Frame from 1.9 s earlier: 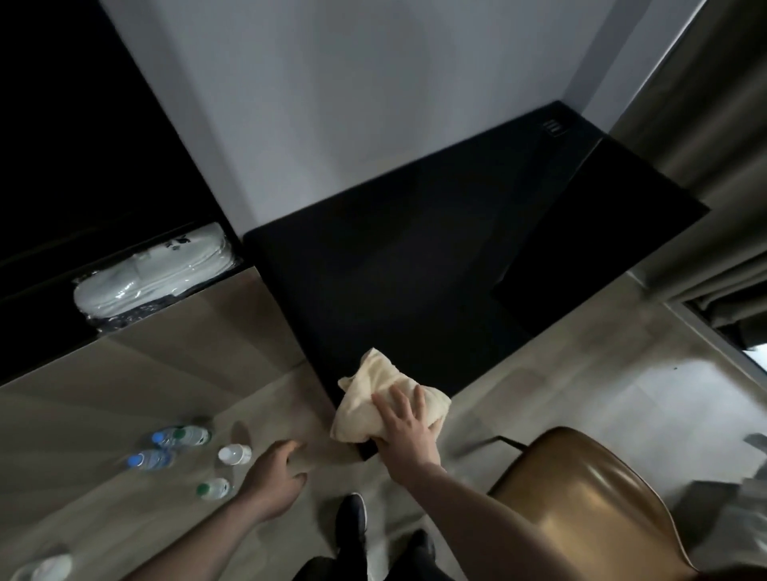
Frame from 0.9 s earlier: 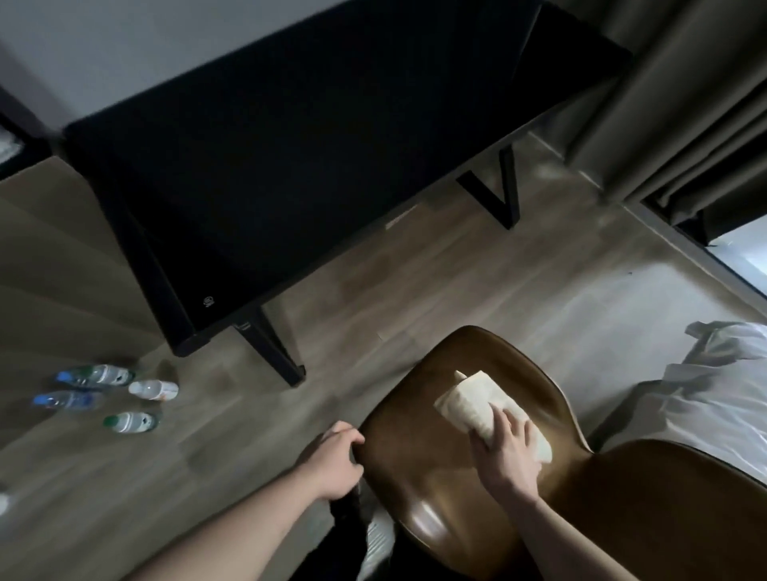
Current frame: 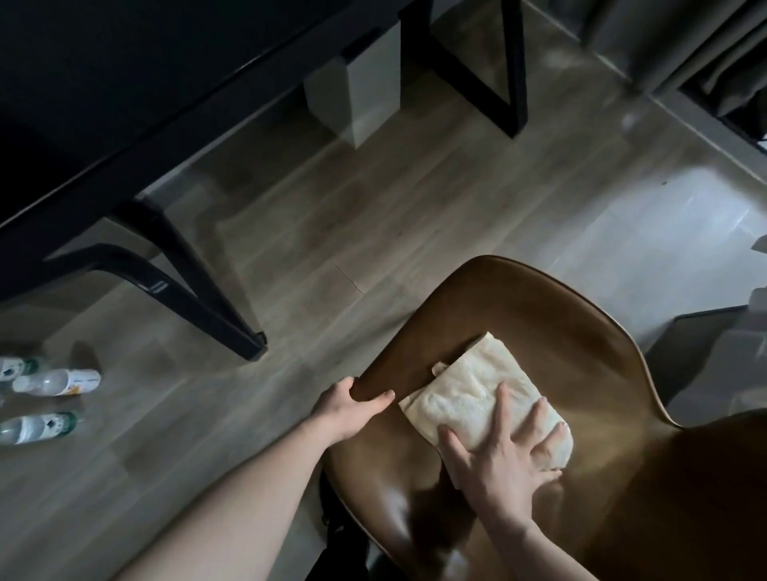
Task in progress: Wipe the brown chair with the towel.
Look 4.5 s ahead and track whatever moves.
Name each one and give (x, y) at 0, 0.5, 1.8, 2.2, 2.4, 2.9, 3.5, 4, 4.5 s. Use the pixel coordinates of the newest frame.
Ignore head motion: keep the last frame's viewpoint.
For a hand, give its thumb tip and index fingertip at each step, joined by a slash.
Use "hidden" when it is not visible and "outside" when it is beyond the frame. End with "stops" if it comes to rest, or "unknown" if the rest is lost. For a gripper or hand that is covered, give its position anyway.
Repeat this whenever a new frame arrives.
cream towel: (483, 405) (456, 300) (487, 235) (501, 207) (504, 219) (413, 327) (507, 279) (478, 224) (468, 191)
brown leather chair: (575, 479) (542, 382) (549, 283) (543, 270) (537, 277) (530, 295) (544, 285) (546, 270) (546, 261)
left hand: (397, 391)/(362, 385) (363, 312)/(353, 323) (407, 353)/(331, 287) (408, 349)/(334, 280) (409, 349)/(334, 282) (338, 390)/(293, 320) (388, 345)/(328, 288) (431, 350)/(345, 283) (432, 345)/(348, 280)
right hand: (439, 429)/(503, 389) (422, 324)/(468, 275) (468, 262)/(499, 215) (479, 227)/(510, 188) (480, 242)/(508, 200) (367, 340)/(405, 302) (471, 303)/(504, 259) (432, 242)/(459, 199) (429, 213)/(439, 176)

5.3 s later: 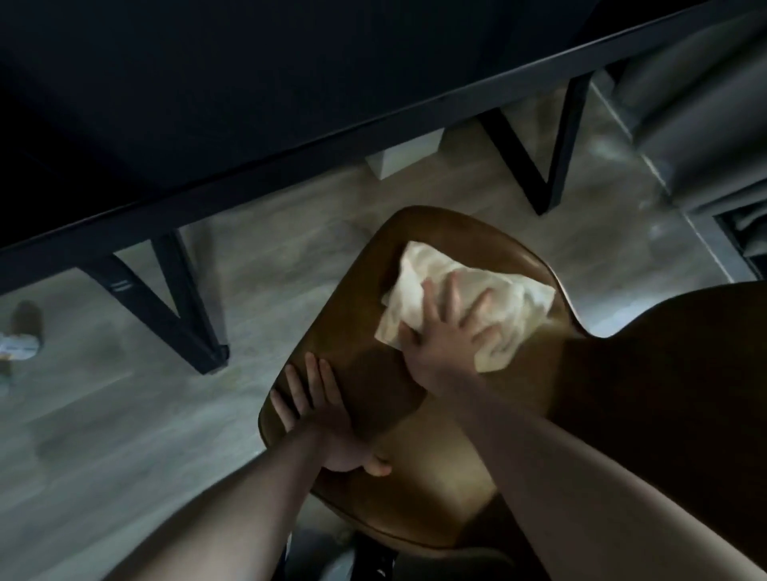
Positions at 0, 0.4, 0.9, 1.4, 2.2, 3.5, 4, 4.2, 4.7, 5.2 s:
cream towel: (461, 305) (376, 268) (526, 350) (466, 474) (454, 312) (536, 340) (507, 420) (478, 477) (368, 405) (391, 318)
brown leather chair: (527, 419) (523, 403) (531, 431) (541, 467) (518, 432) (536, 451) (546, 456) (537, 460) (511, 445) (517, 438)
left hand: (388, 471)/(319, 362) (387, 469)/(319, 362) (390, 475)/(320, 362) (353, 512)/(316, 371) (347, 499)/(313, 363) (358, 490)/(299, 373) (356, 493)/(302, 372) (350, 510)/(299, 374) (296, 520)/(251, 383) (315, 469)/(276, 368)
right hand: (404, 324)/(429, 280) (336, 311)/(345, 272) (484, 379)/(504, 335) (405, 492)/(432, 440) (393, 325)/(418, 279) (483, 361)/(516, 310) (456, 440)/(485, 388) (425, 503)/(451, 447) (317, 449)/(324, 392) (340, 357)/(358, 305)

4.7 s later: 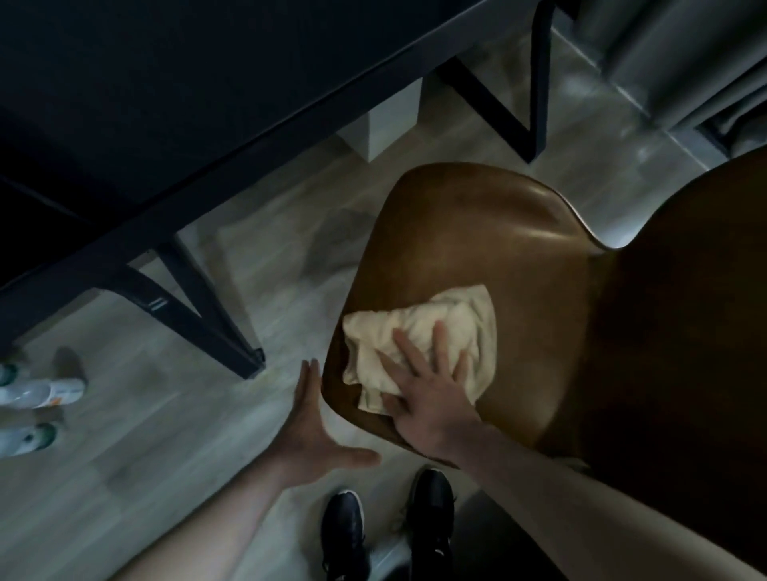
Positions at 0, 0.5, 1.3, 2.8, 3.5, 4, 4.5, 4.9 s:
cream towel: (422, 347) (424, 265) (488, 252) (526, 335) (450, 233) (524, 371) (527, 308) (541, 270)
brown leather chair: (563, 347) (568, 340) (573, 334) (586, 349) (572, 336) (589, 349) (588, 342) (585, 339)
left hand: (384, 456)/(309, 353) (391, 408)/(328, 334) (446, 402)/(354, 336) (452, 406)/(355, 339) (447, 401)/(353, 338) (457, 403)/(355, 339) (451, 402)/(354, 335) (450, 403)/(355, 337)
right hand: (385, 395)/(378, 345) (385, 312)/(390, 262) (431, 278)/(446, 235) (483, 353)/(527, 299) (411, 248)/(424, 191) (482, 387)/(515, 337) (490, 316)/(520, 268) (506, 272)/(533, 230)

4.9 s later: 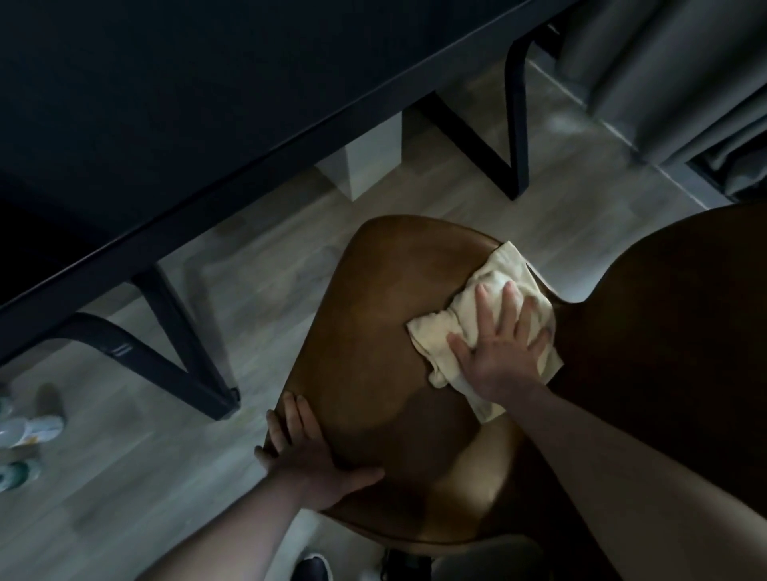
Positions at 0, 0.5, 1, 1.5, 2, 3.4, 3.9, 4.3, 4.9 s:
cream towel: (487, 329) (470, 466) (341, 426) (407, 336) (445, 426) (489, 287) (362, 363) (461, 475) (438, 404)
brown leather chair: (527, 407) (531, 440) (504, 454) (503, 425) (511, 411) (504, 405) (516, 416) (539, 446) (529, 428)
left hand: (385, 473)/(298, 396) (383, 465)/(297, 399) (263, 483)/(281, 423) (361, 487)/(293, 398) (365, 480)/(291, 397) (365, 478)/(292, 394) (364, 482)/(292, 397) (368, 489)/(291, 402) (364, 481)/(293, 399)
right hand: (450, 332)/(480, 287) (428, 475)/(465, 419) (307, 428)/(323, 369) (385, 332)/(405, 287) (405, 435)/(453, 379) (479, 264)/(510, 229) (340, 383)/(330, 336) (431, 483)/(447, 428) (405, 402)/(421, 349)

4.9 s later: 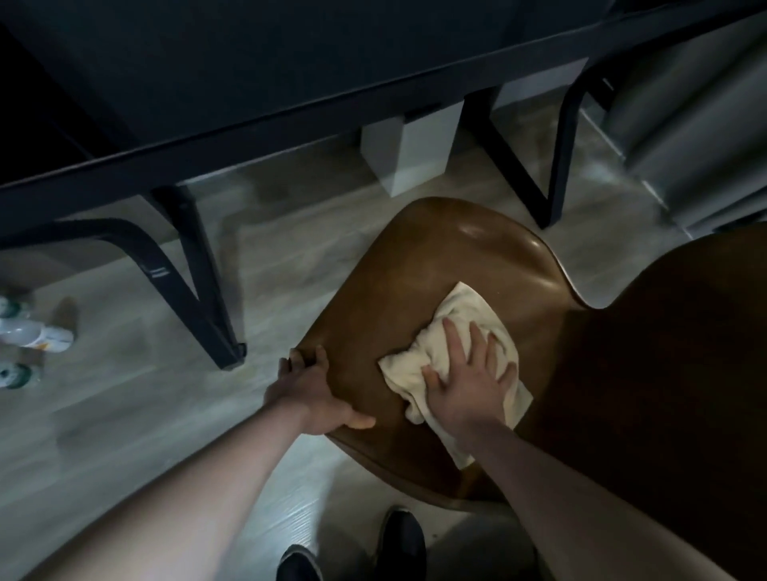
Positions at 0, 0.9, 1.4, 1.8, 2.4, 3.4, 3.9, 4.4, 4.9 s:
cream towel: (455, 369) (462, 477) (437, 556) outside hidden outside hidden outside hidden
brown leather chair: (545, 395) (620, 511) (646, 539) outside outside outside outside outside outside
left hand: (374, 422)/(319, 340) (372, 456)/(319, 404) (360, 459)/(321, 414) outside/(356, 554) outside outside outside outside outside
right hand: (425, 361)/(449, 316) (445, 474)/(464, 419) (446, 514)/(447, 457) outside unknown

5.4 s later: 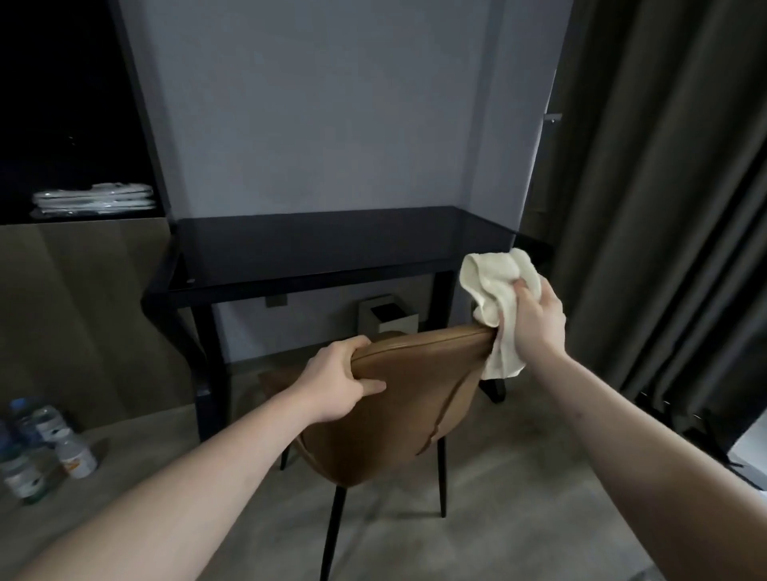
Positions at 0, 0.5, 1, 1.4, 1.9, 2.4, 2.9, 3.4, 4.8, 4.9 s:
cream towel: (503, 305) (481, 323) (474, 326) (510, 319) (470, 356) (519, 335) (426, 373) (509, 346) (476, 381) (451, 401)
brown leather chair: (389, 401) (381, 414) (377, 414) (379, 410) (380, 417) (391, 400) (366, 442) (393, 400) stops
left hand: (389, 382)/(385, 360) (391, 387)/(386, 362) (377, 330)/(396, 356) (375, 322)/(396, 355) (377, 327)/(391, 358) (374, 324)/(377, 363) (376, 328)/(381, 368) (371, 325)/(357, 364) (374, 325)/(380, 367) (374, 325)/(384, 359)
right hand: (520, 282)/(513, 270) (495, 308)/(528, 274) (499, 310)/(542, 292) (532, 312)/(551, 305) (496, 345)/(505, 345) (542, 299)/(506, 314) (452, 347)/(476, 369) (535, 300)/(482, 328) (537, 339)/(474, 361) (491, 362)/(461, 376)

